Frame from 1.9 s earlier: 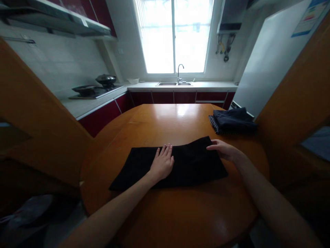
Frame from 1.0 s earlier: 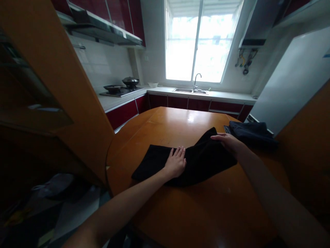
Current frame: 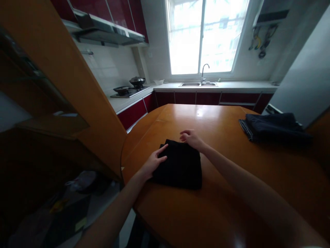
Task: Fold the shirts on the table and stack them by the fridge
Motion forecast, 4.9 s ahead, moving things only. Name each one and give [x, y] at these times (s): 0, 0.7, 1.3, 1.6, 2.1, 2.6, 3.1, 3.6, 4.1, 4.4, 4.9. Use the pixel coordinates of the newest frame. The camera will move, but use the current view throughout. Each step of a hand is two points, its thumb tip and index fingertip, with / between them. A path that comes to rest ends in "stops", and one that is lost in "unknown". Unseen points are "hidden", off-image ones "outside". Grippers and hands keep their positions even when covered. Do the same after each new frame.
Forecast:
left hand: [170, 158]/[168, 145] [164, 159]/[163, 147] [163, 165]/[162, 148] [163, 157]/[161, 144] [183, 159]/[179, 148] [181, 156]/[174, 146] [177, 158]/[174, 147] [180, 174]/[182, 160] [180, 177]/[179, 160] [181, 176]/[178, 157] [174, 156]/[173, 145]
right hand: [182, 135]/[180, 135] [184, 145]/[185, 146] [183, 145]/[186, 146] [183, 145]/[185, 146] [183, 144]/[186, 146] [192, 141]/[193, 140] [179, 178]/[179, 160] [180, 179]/[182, 159] [183, 153]/[186, 144] [196, 143]/[197, 139] [184, 157]/[185, 146]

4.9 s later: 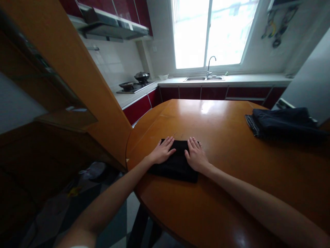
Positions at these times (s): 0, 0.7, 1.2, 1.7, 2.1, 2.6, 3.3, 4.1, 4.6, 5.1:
black shirt with striped collar: [175, 161] [175, 161] [174, 160] [174, 160] [177, 157] [243, 133] [290, 109] [286, 114] [280, 116] [285, 113]
left hand: [175, 150]/[175, 140] [154, 140]/[150, 134] [156, 150]/[157, 146] [161, 155]/[164, 145] [164, 156]/[165, 141] [218, 131]/[211, 117] [270, 108]/[260, 96] [270, 117]/[266, 110] [269, 117]/[265, 113] [280, 132]/[293, 126]
right hand: [185, 151]/[187, 141] [199, 146]/[198, 138] [195, 160]/[197, 161] [189, 156]/[190, 156] [193, 153]/[193, 152] [254, 133]/[255, 131] [303, 108]/[306, 109] [291, 107]/[290, 103] [280, 109]/[284, 108] [283, 109]/[290, 107]

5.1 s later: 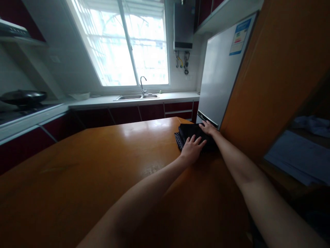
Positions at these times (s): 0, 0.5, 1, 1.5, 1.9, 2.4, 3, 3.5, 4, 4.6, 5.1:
left hand: [201, 150]/[207, 142] [198, 153]/[201, 144] [195, 155]/[200, 145] [198, 157]/[201, 147] [169, 147]/[171, 138] [132, 196]/[136, 180] [131, 211]/[136, 191] [131, 212]/[136, 191] unknown
right hand: [200, 124]/[203, 121] [195, 124]/[198, 122] [192, 118]/[189, 124] [200, 125]/[201, 122] [206, 111]/[205, 108] [138, 194]/[140, 177] [132, 211]/[133, 190] [132, 211]/[133, 191] [132, 211]/[133, 191] [133, 210]/[131, 194] [188, 142]/[193, 136]

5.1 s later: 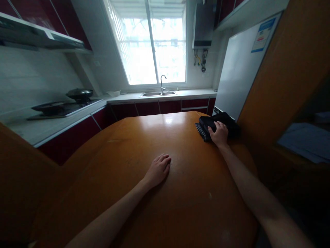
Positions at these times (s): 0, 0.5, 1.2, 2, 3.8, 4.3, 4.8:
black shirt with striped collar: [218, 123] [218, 124] [182, 152] [185, 160] [106, 158] [111, 157] [162, 144]
left hand: [169, 164]/[172, 159] [169, 163]/[172, 159] [167, 165]/[175, 158] [172, 181]/[182, 168] [110, 165]/[110, 161] [110, 143]/[107, 144] [176, 157]/[180, 156]
right hand: [209, 126]/[213, 122] [212, 127]/[211, 126] [173, 159]/[177, 167] [198, 136]/[197, 141] [189, 146]/[189, 151] [188, 147]/[188, 153] [194, 141]/[192, 141]

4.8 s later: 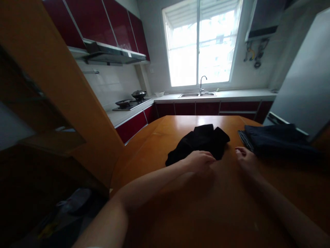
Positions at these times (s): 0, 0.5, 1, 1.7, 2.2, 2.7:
black shirt with striped collar: [199, 143] [215, 147] [216, 182] [201, 175] [205, 177] [208, 167]
left hand: [212, 161]/[217, 161] [200, 156]/[206, 155] [225, 163]/[223, 153] [170, 140]/[169, 135] [163, 150]/[162, 142] [172, 114]/[170, 114]
right hand: [236, 149]/[234, 148] [235, 148]/[233, 145] [231, 153]/[233, 151] [232, 160]/[229, 156] [234, 162]/[230, 158] [236, 156]/[234, 156]

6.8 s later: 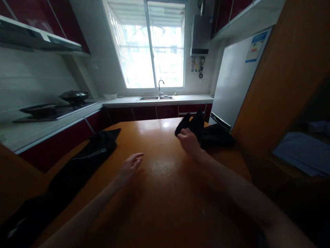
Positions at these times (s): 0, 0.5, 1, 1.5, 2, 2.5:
navy blue shirt: [193, 127] [155, 164] [173, 152] [161, 158] [147, 171] [147, 191]
left hand: [143, 158]/[144, 155] [141, 162]/[143, 161] [147, 168]/[149, 162] [130, 168]/[133, 166] [106, 192]/[102, 192] [127, 185]/[130, 180]
right hand: [180, 138]/[179, 141] [160, 173]/[161, 169] [193, 132]/[190, 136] [178, 164]/[178, 160] [169, 161]/[163, 153] outside

